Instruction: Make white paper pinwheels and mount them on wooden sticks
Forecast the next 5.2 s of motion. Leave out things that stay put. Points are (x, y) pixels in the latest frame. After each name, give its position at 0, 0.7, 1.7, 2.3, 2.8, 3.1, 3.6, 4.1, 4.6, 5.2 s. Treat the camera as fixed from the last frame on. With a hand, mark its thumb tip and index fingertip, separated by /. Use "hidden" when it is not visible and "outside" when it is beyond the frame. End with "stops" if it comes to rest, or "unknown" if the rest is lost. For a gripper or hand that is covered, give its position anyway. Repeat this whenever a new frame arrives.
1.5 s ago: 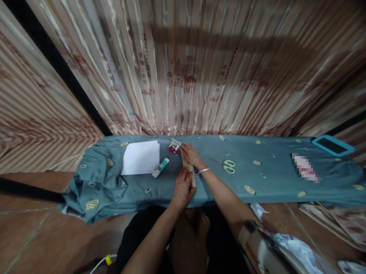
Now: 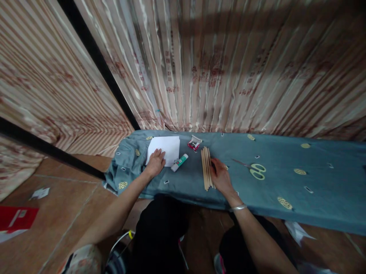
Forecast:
square white paper sheet: (164, 150) (164, 150) (160, 141) (226, 155) (229, 166) (236, 178) (234, 171) (232, 174) (238, 173) (250, 168)
green-handled scissors: (252, 168) (252, 168) (252, 168) (257, 166) (258, 162) (266, 165) stops
left hand: (163, 160)/(166, 154) (159, 154)/(160, 155) (154, 146)/(154, 146) (218, 170)/(220, 173) (222, 179)/(222, 184) (225, 186)/(226, 188) (216, 182)/(220, 171) (210, 185)/(219, 174) (224, 168)/(227, 170) (224, 166)/(228, 168)
right hand: (211, 167)/(208, 160) (211, 166)/(208, 159) (196, 169)/(199, 159) (242, 168)/(244, 159) (258, 165)/(255, 161) (261, 182)/(253, 165) (244, 181)/(239, 182) (247, 176)/(245, 176) (260, 185)/(259, 184) (261, 189)/(252, 184)

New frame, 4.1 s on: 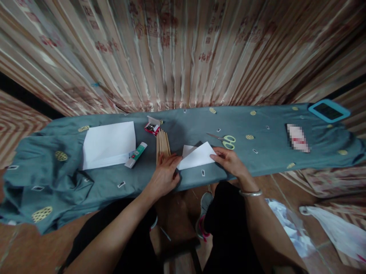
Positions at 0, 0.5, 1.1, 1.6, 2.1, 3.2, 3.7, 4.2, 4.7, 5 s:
square white paper sheet: (196, 156) (201, 156) (212, 149) (200, 152) (196, 150) (196, 150) (197, 149) stops
left hand: (176, 173)/(184, 159) (187, 154)/(190, 154) (187, 150)/(191, 152) (187, 163)/(191, 150) (202, 180)/(202, 162) (202, 179)/(199, 160) (202, 178)/(200, 159) (201, 177)/(199, 160) (199, 178)/(197, 161) (188, 182)/(186, 163)
right hand: (210, 155)/(208, 154) (221, 165)/(221, 162) (223, 169)/(215, 167) (211, 150)/(208, 151) (206, 147)/(205, 142) (206, 145)/(205, 141) (201, 155)/(208, 141) (232, 157)/(235, 146) (215, 164)/(207, 156) (220, 163)/(213, 156)

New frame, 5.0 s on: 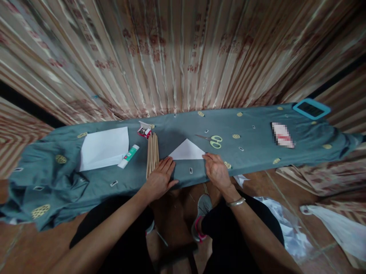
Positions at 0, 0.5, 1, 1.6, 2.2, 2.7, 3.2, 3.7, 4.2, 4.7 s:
square white paper sheet: (187, 151) (187, 152) (197, 145) (190, 152) (188, 158) (186, 156) stops
left hand: (178, 180)/(176, 163) (178, 178)/(175, 163) (182, 167)/(179, 147) (185, 166)/(189, 167) (180, 170)/(182, 169) (177, 161)/(178, 149) (192, 180)/(192, 162) stops
right hand: (207, 161)/(202, 156) (203, 155)/(202, 151) (216, 148)/(215, 149) (198, 172)/(190, 163) (204, 167)/(200, 168) (197, 155)/(197, 156) (197, 154)/(196, 155) (198, 154)/(197, 155) (198, 153)/(197, 155) (193, 161)/(198, 148)

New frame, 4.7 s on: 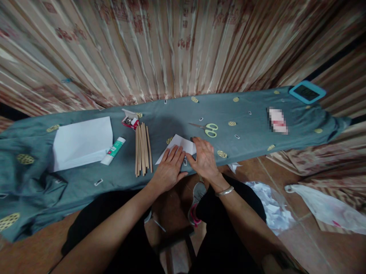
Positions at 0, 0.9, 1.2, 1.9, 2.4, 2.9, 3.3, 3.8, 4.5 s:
square white paper sheet: (179, 147) (180, 149) (179, 148) (175, 148) (176, 153) (163, 139) (156, 121) (130, 108) (145, 111)
green-handled scissors: (207, 129) (207, 129) (207, 129) (207, 129) (206, 129) (198, 138) (192, 137) (172, 142) (168, 150)
left hand: (187, 173)/(185, 153) (165, 181)/(162, 163) (164, 178)/(159, 158) (158, 149)/(160, 149) (159, 153)/(158, 153) (142, 139)/(139, 136) (138, 124)/(136, 123) (111, 115)/(109, 116) (126, 117)/(124, 118)
right hand: (187, 152)/(192, 139) (210, 148)/(207, 139) (194, 150)/(194, 144) (196, 143)/(197, 144) (213, 130)/(210, 124) (200, 141)/(204, 135) (193, 142)/(193, 137) (174, 144)/(171, 143) (170, 158)/(161, 151)

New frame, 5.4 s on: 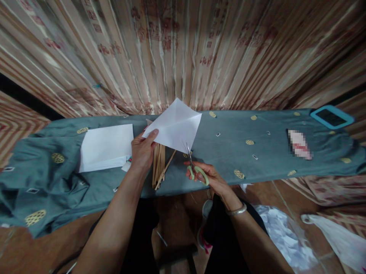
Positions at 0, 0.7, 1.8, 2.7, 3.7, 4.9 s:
square white paper sheet: (177, 126) (188, 148) (179, 126) (187, 131) (185, 131) (188, 133)
green-handled scissors: (193, 165) (203, 170) (202, 169) (201, 169) stops
left hand: (161, 130)/(156, 129) (178, 142)/(175, 141) (162, 132)/(159, 131) (170, 136)/(166, 135) (167, 135)/(164, 135) (170, 138)/(167, 137)
right hand: (194, 174)/(185, 165) (202, 171)/(194, 173) (201, 175)/(191, 171) (200, 175)/(191, 170) (196, 178)/(190, 171) (196, 176)/(192, 169)

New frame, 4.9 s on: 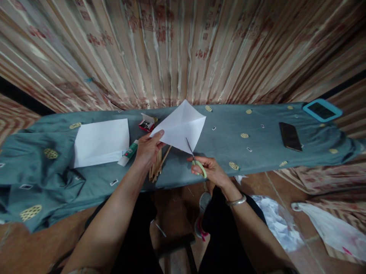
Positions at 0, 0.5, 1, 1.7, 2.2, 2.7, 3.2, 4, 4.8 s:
square white paper sheet: (184, 126) (186, 128) (187, 128) stops
left hand: (165, 131)/(162, 131) (168, 132)/(165, 132) (169, 133)/(166, 132) (171, 135)/(168, 134) stops
right hand: (191, 168)/(187, 162) (191, 167)/(187, 162) (192, 168)/(189, 162) (191, 166)/(193, 167) (192, 165)/(193, 166) (192, 167)/(194, 163) (192, 167)/(196, 165) (195, 163)/(193, 168) (195, 162)/(192, 169)

